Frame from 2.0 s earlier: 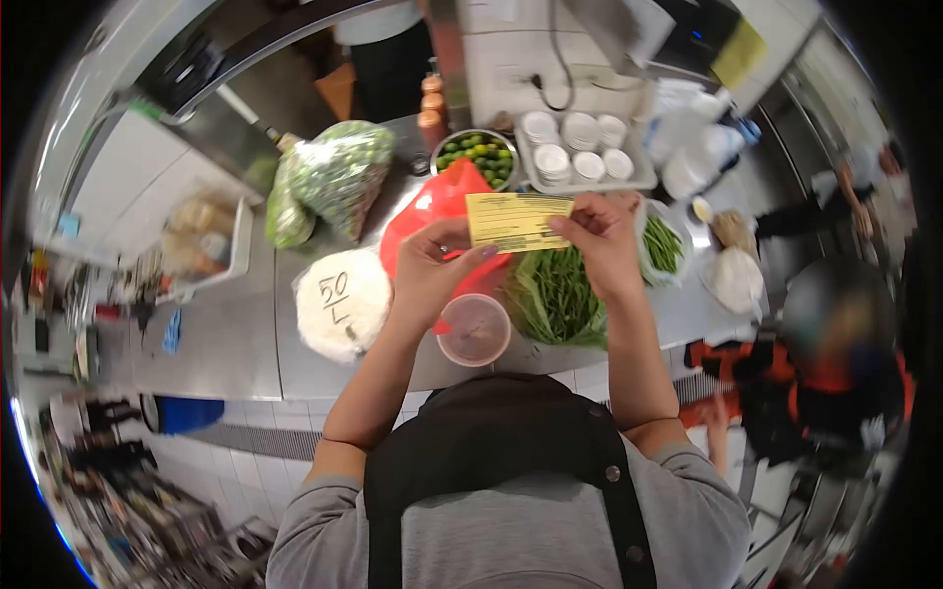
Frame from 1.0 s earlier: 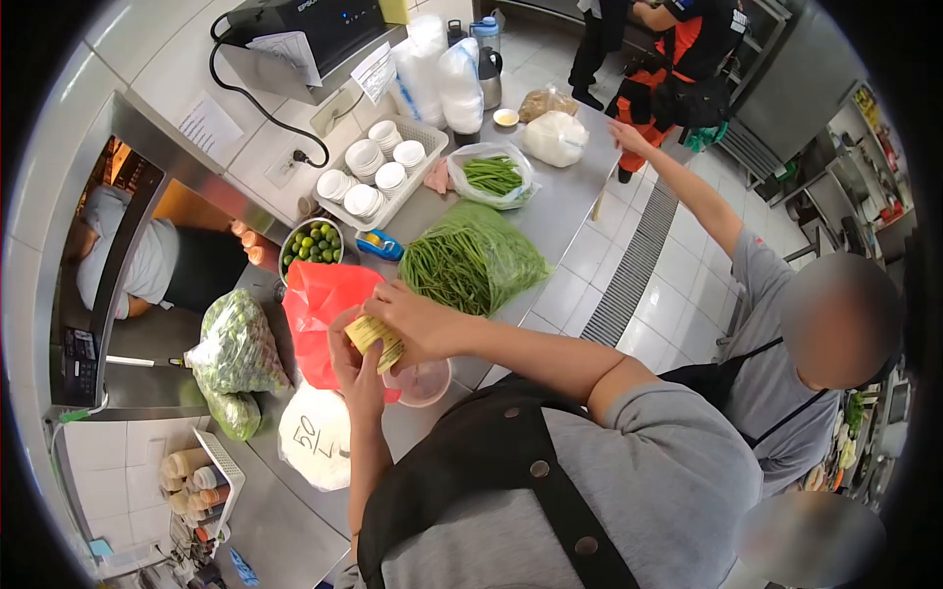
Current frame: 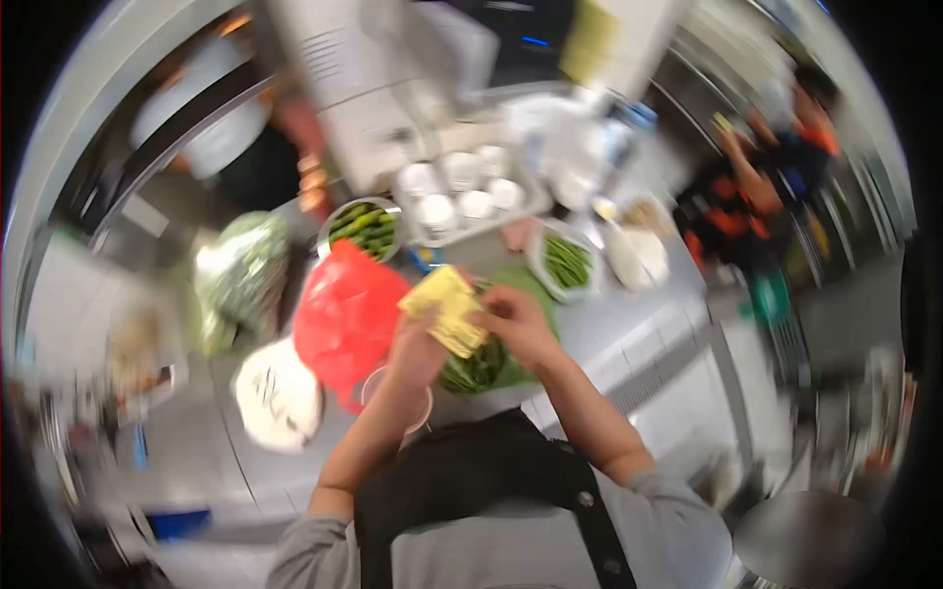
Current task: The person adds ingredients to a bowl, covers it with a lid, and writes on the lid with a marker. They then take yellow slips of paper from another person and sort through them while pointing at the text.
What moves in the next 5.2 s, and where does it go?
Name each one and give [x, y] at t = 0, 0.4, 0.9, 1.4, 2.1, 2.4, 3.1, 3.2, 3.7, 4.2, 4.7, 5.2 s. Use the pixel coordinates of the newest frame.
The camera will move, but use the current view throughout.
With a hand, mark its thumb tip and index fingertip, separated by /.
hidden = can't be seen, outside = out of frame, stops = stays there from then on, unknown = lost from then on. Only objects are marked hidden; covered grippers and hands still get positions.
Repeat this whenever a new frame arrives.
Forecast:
pale yellow paper slip: [446, 311] [419, 331] [412, 471] [500, 487] [520, 535] [529, 488] [404, 420] [423, 415] [475, 386] [492, 341] [530, 279] [523, 335]
left hand: [430, 300]/[454, 279] [437, 322]/[412, 296] [410, 455]/[387, 442] [528, 477]/[499, 459] [540, 530]/[523, 524] [551, 483]/[537, 477] [430, 410]/[402, 401] [451, 414]/[406, 399] [483, 397]/[471, 376] [456, 351]/[455, 350] [455, 335]/[448, 324] [487, 353]/[478, 339]
right hand: [472, 318]/[477, 312] [437, 332]/[430, 324] [487, 453]/[467, 447] [566, 431]/[562, 427] [577, 556]/[569, 551] [553, 448]/[548, 442] [496, 426]/[485, 419] [479, 418]/[464, 404] [479, 369]/[472, 361] [506, 325]/[511, 317] [542, 266]/[547, 259] [540, 315]/[543, 308]

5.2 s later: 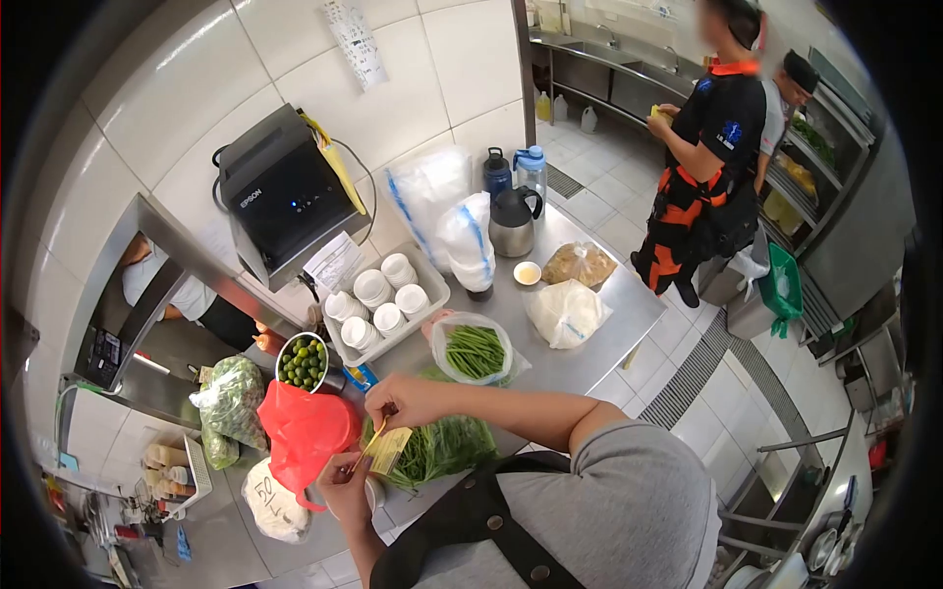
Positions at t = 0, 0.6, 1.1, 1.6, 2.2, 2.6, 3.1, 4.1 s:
pale yellow paper slip: [386, 448] [381, 459] [393, 453] hidden hidden hidden hidden [585, 241]
left hand: [369, 463]/[356, 454] [374, 472]/[363, 468] [382, 466]/[375, 467] [466, 496]/[464, 486] [470, 474]/[470, 468] [470, 472]/[471, 465] [454, 505]/[457, 493] [472, 514]/[473, 505]
right hand: [386, 433]/[385, 427] [382, 442]/[381, 438] [400, 455]/[392, 449] [479, 440]/[471, 436] [483, 507]/[473, 511] [474, 511]/[466, 512] [481, 514]/[471, 515] [594, 239]/[589, 230]

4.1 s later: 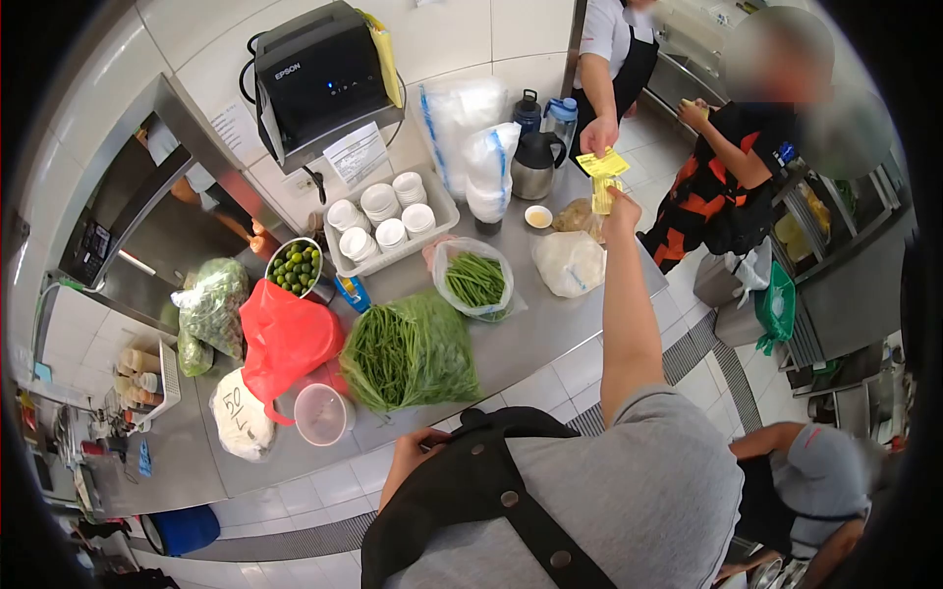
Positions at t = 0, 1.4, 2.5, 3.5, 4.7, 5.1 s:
pale yellow paper slip: [604, 196] [313, 306] [313, 293] [327, 378] stops
bright yellow paper slip: [603, 163] [275, 350] [298, 362] [287, 362] stops
left hand: [446, 448]/[449, 438] [268, 378]/[267, 374] [280, 382]/[270, 368] [263, 381]/[255, 363] [257, 387]/[247, 370] [254, 389]/[243, 370]
right hand: [614, 196]/[610, 187] [320, 303]/[309, 301] [314, 287]/[303, 276] [333, 365]/[323, 356] stops

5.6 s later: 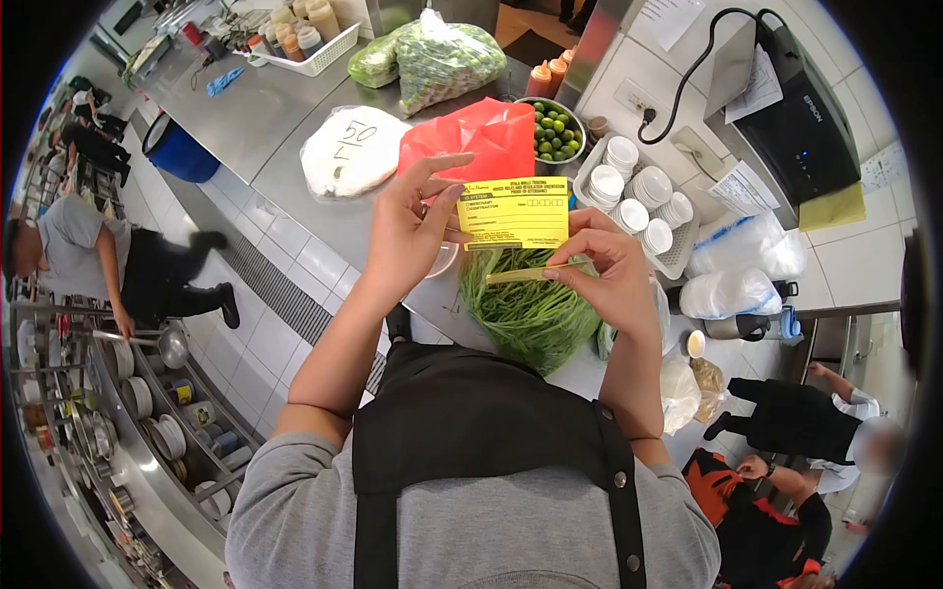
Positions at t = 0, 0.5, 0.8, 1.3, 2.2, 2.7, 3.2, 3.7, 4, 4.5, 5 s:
pale yellow paper slip: [523, 274] [528, 274] [528, 273] [525, 273] [526, 269] [528, 251] [543, 245] [542, 256] [544, 255] [579, 267] [634, 339]
bright yellow paper slip: [513, 214] [511, 212] [513, 214] [510, 212] [512, 213] [513, 213] [521, 210] [533, 217] [541, 221] [583, 242] hidden
left hand: [458, 190]/[467, 160] [460, 187]/[466, 156] [461, 188]/[469, 156] [459, 189]/[466, 157] [461, 190]/[469, 158] [464, 191]/[472, 158] [472, 194]/[482, 162] [485, 198]/[492, 166] [496, 206]/[506, 174] [561, 265]/[571, 223] [611, 333]/[636, 305]
right hand: [551, 275]/[554, 264] [554, 275]/[556, 263] [554, 274]/[557, 261] [552, 277]/[555, 264] [551, 271]/[555, 258] [553, 252]/[559, 242] [568, 245]/[575, 235] [563, 253]/[571, 243] [565, 251]/[573, 243] [592, 258]/[603, 247] [646, 340]/[670, 317]

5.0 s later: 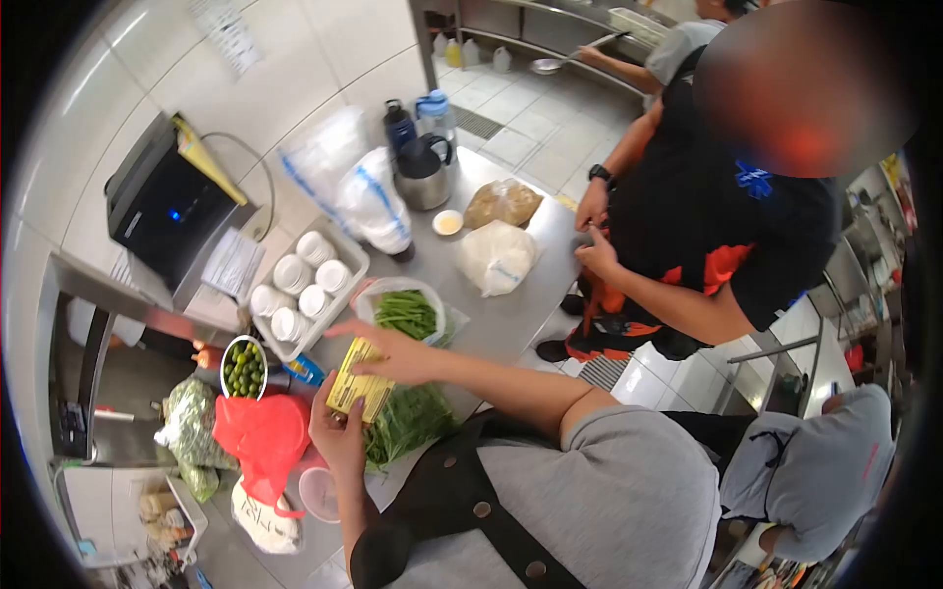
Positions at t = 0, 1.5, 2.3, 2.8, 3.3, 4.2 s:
pale yellow paper slip: [361, 380] [354, 422] [335, 443] [329, 427] [307, 422] [314, 434]
left hand: [357, 400]/[334, 374] [380, 429]/[331, 407] [355, 450]/[307, 436] [327, 449]/[323, 449] [303, 454]/[300, 458] [291, 465]/[283, 433]
right hand: [357, 374]/[338, 347] [341, 421]/[323, 401] [334, 449]/[312, 437] [331, 410]/[327, 404] [305, 375]/[291, 364] [314, 431]/[290, 412]

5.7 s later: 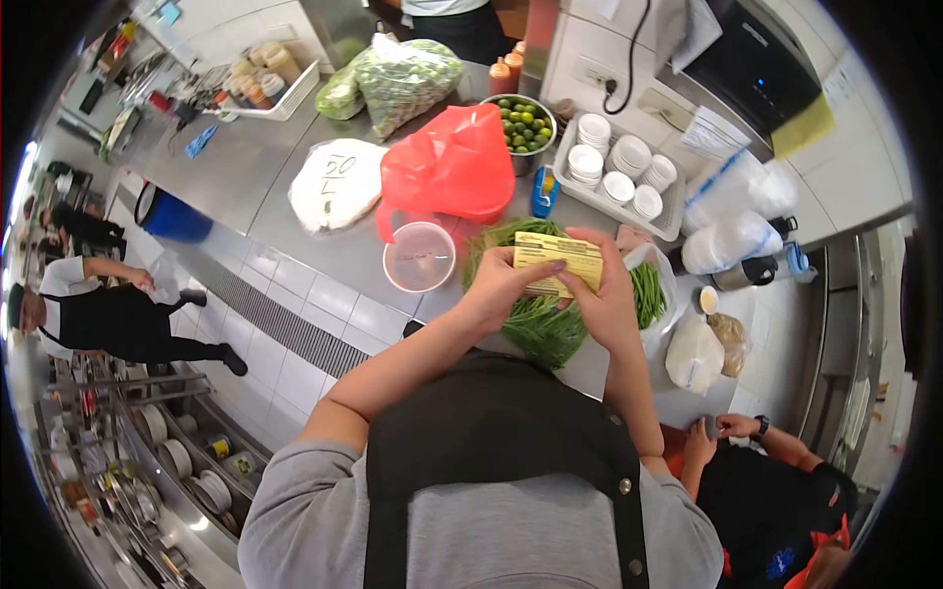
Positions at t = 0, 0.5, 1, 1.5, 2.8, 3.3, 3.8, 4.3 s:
pale yellow paper slip: [558, 265] [479, 223] [478, 220] [520, 206] [530, 201] [529, 203] [524, 199] [516, 214]
left hand: [555, 266]/[556, 255] [481, 225]/[482, 214] [480, 221]/[478, 209] [525, 209]/[520, 199] [536, 206]/[532, 194] [534, 205]/[528, 194] [528, 202]/[524, 191] [517, 215]/[512, 208]
right hand: [563, 271]/[570, 230] [590, 278]/[596, 255] [531, 334]/[521, 323] [558, 284]/[565, 211] [563, 270]/[572, 203] [563, 272]/[584, 207] [547, 286]/[542, 230] [529, 315]/[512, 294]

